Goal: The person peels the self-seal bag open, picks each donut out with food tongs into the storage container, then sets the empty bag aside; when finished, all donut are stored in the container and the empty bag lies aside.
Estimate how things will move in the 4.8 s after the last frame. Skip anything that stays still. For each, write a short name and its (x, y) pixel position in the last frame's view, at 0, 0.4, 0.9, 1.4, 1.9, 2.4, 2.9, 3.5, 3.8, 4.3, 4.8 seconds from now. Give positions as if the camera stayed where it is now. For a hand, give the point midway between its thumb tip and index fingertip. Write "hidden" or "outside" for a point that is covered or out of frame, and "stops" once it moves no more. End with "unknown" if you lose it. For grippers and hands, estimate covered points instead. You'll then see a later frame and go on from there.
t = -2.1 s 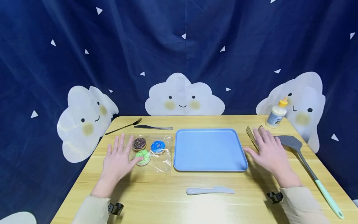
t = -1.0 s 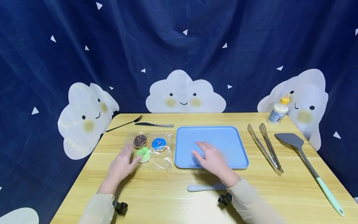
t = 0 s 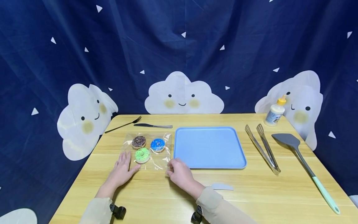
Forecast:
right hand: (165, 171) (165, 172) (164, 170) (166, 166) (170, 162) (174, 163) (174, 164) (169, 154) (166, 155) (166, 156) (170, 155)

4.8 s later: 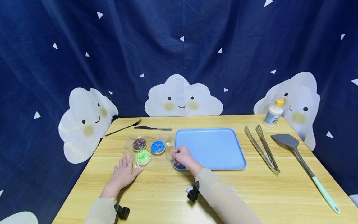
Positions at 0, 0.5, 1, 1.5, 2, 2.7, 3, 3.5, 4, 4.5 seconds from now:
right hand: (170, 157) (175, 156) (177, 154) (170, 148) (169, 150) (175, 148) (176, 146) (171, 141) (168, 143) (172, 142)

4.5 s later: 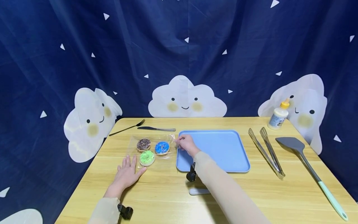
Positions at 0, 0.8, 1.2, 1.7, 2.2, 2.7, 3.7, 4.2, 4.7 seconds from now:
right hand: (175, 143) (179, 142) (180, 142) (184, 139) (192, 138) (215, 143) (272, 145) (271, 146) (269, 150)

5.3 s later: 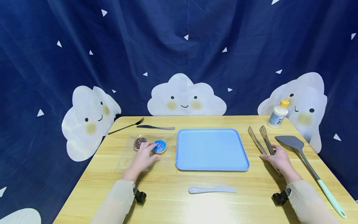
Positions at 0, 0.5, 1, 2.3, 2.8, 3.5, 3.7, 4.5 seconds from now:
metal food tongs: (267, 151) (267, 151) (267, 149) (221, 152) (198, 161) (187, 160) (184, 159) (182, 159)
left hand: (157, 150) (157, 151) (156, 150) (147, 145) (145, 146) stops
right hand: (268, 151) (268, 152) (268, 154) (223, 157) (199, 168) (187, 167) (186, 166) (184, 166)

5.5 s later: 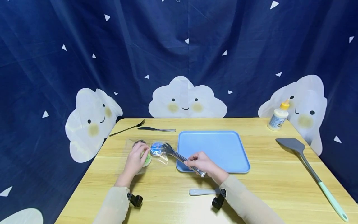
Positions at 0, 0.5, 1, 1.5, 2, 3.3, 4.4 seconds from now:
metal food tongs: (183, 160) (185, 161) (193, 161) (204, 160) (222, 161) (262, 168) (214, 164)
blue frosted donut: (157, 149) (157, 149) (165, 149) (175, 146) (193, 143) (230, 144) (231, 145)
right hand: (184, 165) (186, 166) (195, 166) (208, 166) (226, 167) (266, 173) (219, 170)

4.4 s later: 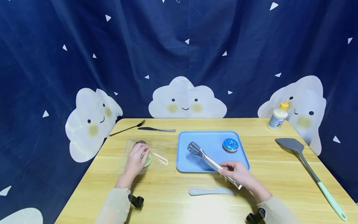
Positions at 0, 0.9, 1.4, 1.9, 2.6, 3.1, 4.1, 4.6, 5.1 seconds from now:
metal food tongs: (214, 164) (190, 162) (192, 163) (177, 164) (169, 165) (171, 165) (189, 166) (204, 164) (231, 161)
green frosted donut: (147, 160) (147, 160) (147, 160) (147, 160) (147, 160) (145, 160) (159, 156) (174, 151) (201, 144)
right hand: (219, 169) (194, 167) (196, 167) (180, 169) (172, 170) (174, 172) (194, 172) (208, 171) (235, 165)

